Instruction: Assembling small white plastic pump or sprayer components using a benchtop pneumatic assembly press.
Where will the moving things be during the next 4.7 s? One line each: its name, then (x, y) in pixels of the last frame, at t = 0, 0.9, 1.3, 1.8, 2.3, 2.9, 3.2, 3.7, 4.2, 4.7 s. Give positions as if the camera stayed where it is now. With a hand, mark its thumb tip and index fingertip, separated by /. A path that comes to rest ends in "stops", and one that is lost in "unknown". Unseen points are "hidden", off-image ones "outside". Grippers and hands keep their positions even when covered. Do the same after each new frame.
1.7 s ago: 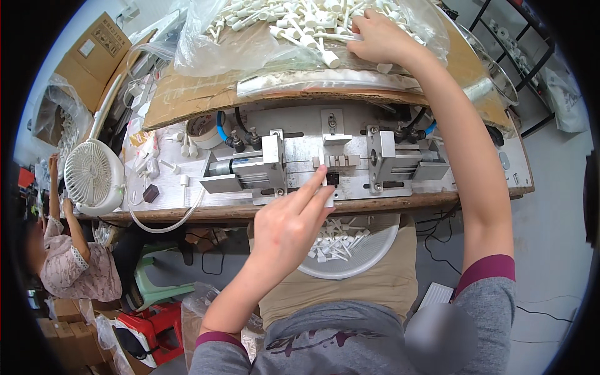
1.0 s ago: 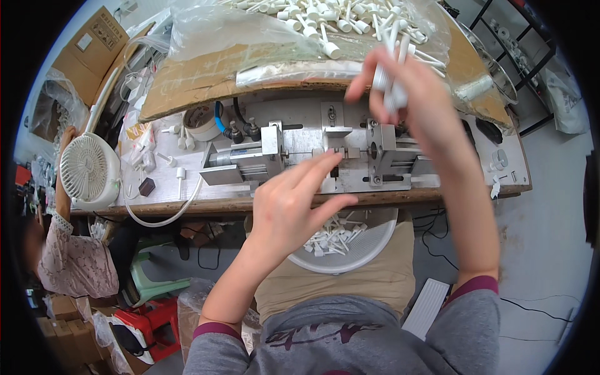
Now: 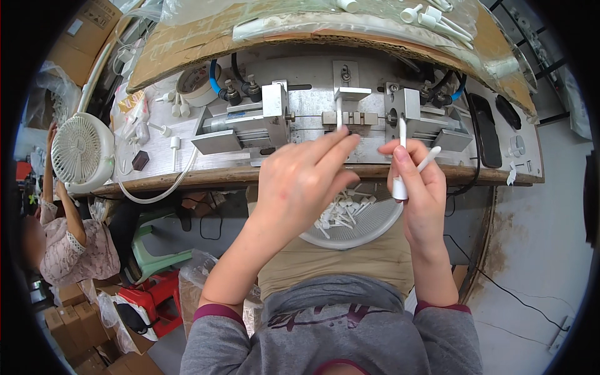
white plastic cap with stem: (401, 169) (341, 114) hidden hidden hidden hidden hidden hidden hidden hidden
white plastic cap with stem: (427, 160) (408, 163) (334, 139) (339, 110) (372, 180) hidden hidden hidden hidden hidden
white plastic cap with stem: hidden hidden hidden hidden (513, 173) (511, 150) (411, 206) (374, 210) (366, 217) (339, 120)
left hand: (352, 177)/(353, 147) (359, 175)/(362, 146) (337, 169)/(339, 142) (341, 168)/(341, 148) outside (394, 360)/(398, 334) (395, 231)/(414, 198) (351, 240)/(366, 220) (347, 238)/(355, 218) (343, 174)/(345, 155)
right hand: (397, 151)/(388, 162) (417, 139)/(404, 151) outside outside (524, 163)/(525, 162) (522, 154)/(517, 151) (425, 185)/(414, 182) (403, 153)/(386, 170) (371, 177)/(366, 183) (426, 17)/outside

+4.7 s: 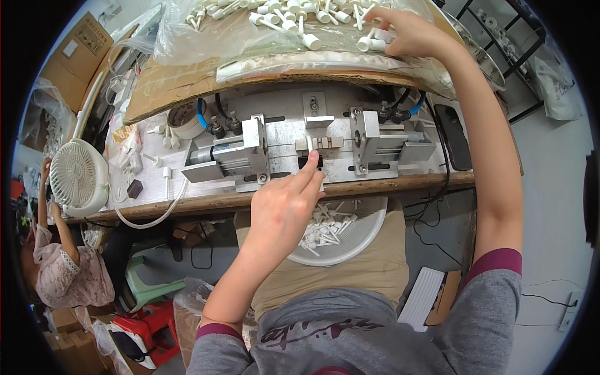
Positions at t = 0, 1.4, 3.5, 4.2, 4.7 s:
white plastic cap with stem: (382, 36) (377, 135) (311, 160) (305, 158) hidden
white plastic cap with stem: (378, 45) (377, 168) (285, 198) (279, 175) (311, 136)
left hand: (317, 193)/(318, 176) (315, 185)/(316, 167) (296, 226)/(283, 195) (288, 204)/(281, 181) (315, 186)/(315, 170)
right hand: (386, 40)/(368, 21) (372, 168)/(365, 152) (325, 196)/(316, 177) (308, 150)/(311, 131) (277, 26)/(287, 4)

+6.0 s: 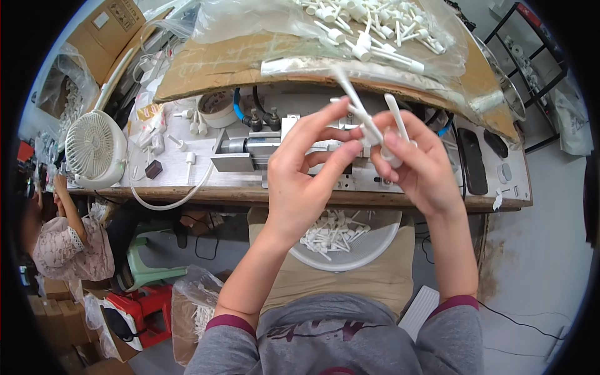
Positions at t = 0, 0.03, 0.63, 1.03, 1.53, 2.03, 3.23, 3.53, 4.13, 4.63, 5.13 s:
white plastic cap with stem: (356, 103) (358, 107) (342, 170) (341, 146) (341, 144) hidden hidden hidden hidden hidden hidden
white plastic cap with stem: (375, 134) (374, 144) (400, 181) (400, 187) (404, 191) (346, 163) hidden hidden hidden hidden hidden
white plastic cap with stem: (341, 107) (341, 107) (390, 146) (391, 157) (394, 165) (377, 164) (370, 177) (335, 152) (342, 139) hidden hidden
white plastic cap with stem: (397, 120) (397, 130) (419, 172) (415, 182) (419, 189) (405, 198) (410, 195) (425, 209) (397, 186) (372, 175) (341, 143)
left hand: (350, 147)/(342, 103) (357, 154)/(350, 110) (338, 204)/(349, 177) (336, 196)/(341, 174) (342, 196)/(348, 171) (342, 208)/(354, 180) (368, 216)/(370, 195) (343, 201)/(344, 179) (337, 191)/(339, 179) (356, 176)/(358, 148) (369, 53)/(350, 37)
right hand: (389, 126)/(367, 116) (386, 142)/(365, 133) (406, 179)/(390, 158) (404, 184)/(389, 179) (409, 186)/(394, 192) (391, 188)/(380, 177) (409, 183)/(392, 175) (439, 188)/(413, 204) (404, 205)/(402, 190) (371, 198)/(376, 181) (346, 188)/(347, 174)

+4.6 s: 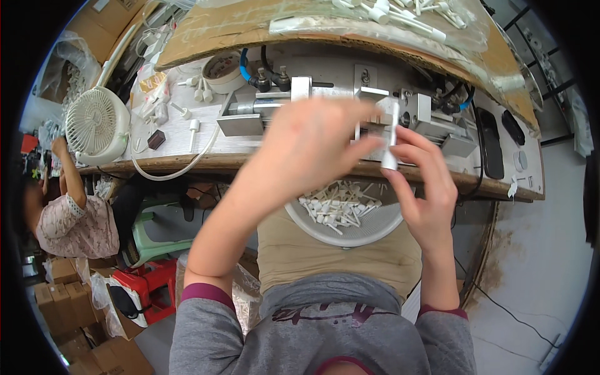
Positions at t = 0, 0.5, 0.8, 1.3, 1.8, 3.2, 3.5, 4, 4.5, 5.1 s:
white plastic cap with stem: (391, 143) (358, 108) (358, 105) hidden hidden hidden hidden hidden hidden hidden
white plastic cap with stem: hidden (386, 10) (366, 34) (357, 112) (357, 106) hidden hidden hidden hidden hidden
white plastic cap with stem: hidden hidden hidden (382, 12) outside (422, 156) (385, 158) (359, 107) (358, 109) hidden
white plastic cap with stem: hidden hidden hidden hidden outside (440, 197) (408, 202) (430, 171) (391, 143) (357, 141)
left hand: (374, 143)/(377, 112) (389, 19)/(369, 2) (369, 55)/(370, 31) (350, 163)/(356, 149) (354, 160)/(357, 142) (353, 154)/(358, 135) (379, 177)/(381, 143) (348, 153)/(352, 142) (354, 155)/(356, 141) (337, 225)/(341, 212)
right hand: (389, 169)/(395, 149) (361, 157)/(363, 142) (361, 156)/(365, 143) (414, 21)/(385, 5) (436, 15)/(442, 1) (410, 161)/(415, 133) (386, 165)/(385, 141) (428, 188)/(438, 131) (385, 162)/(392, 141) (364, 152)/(368, 134)

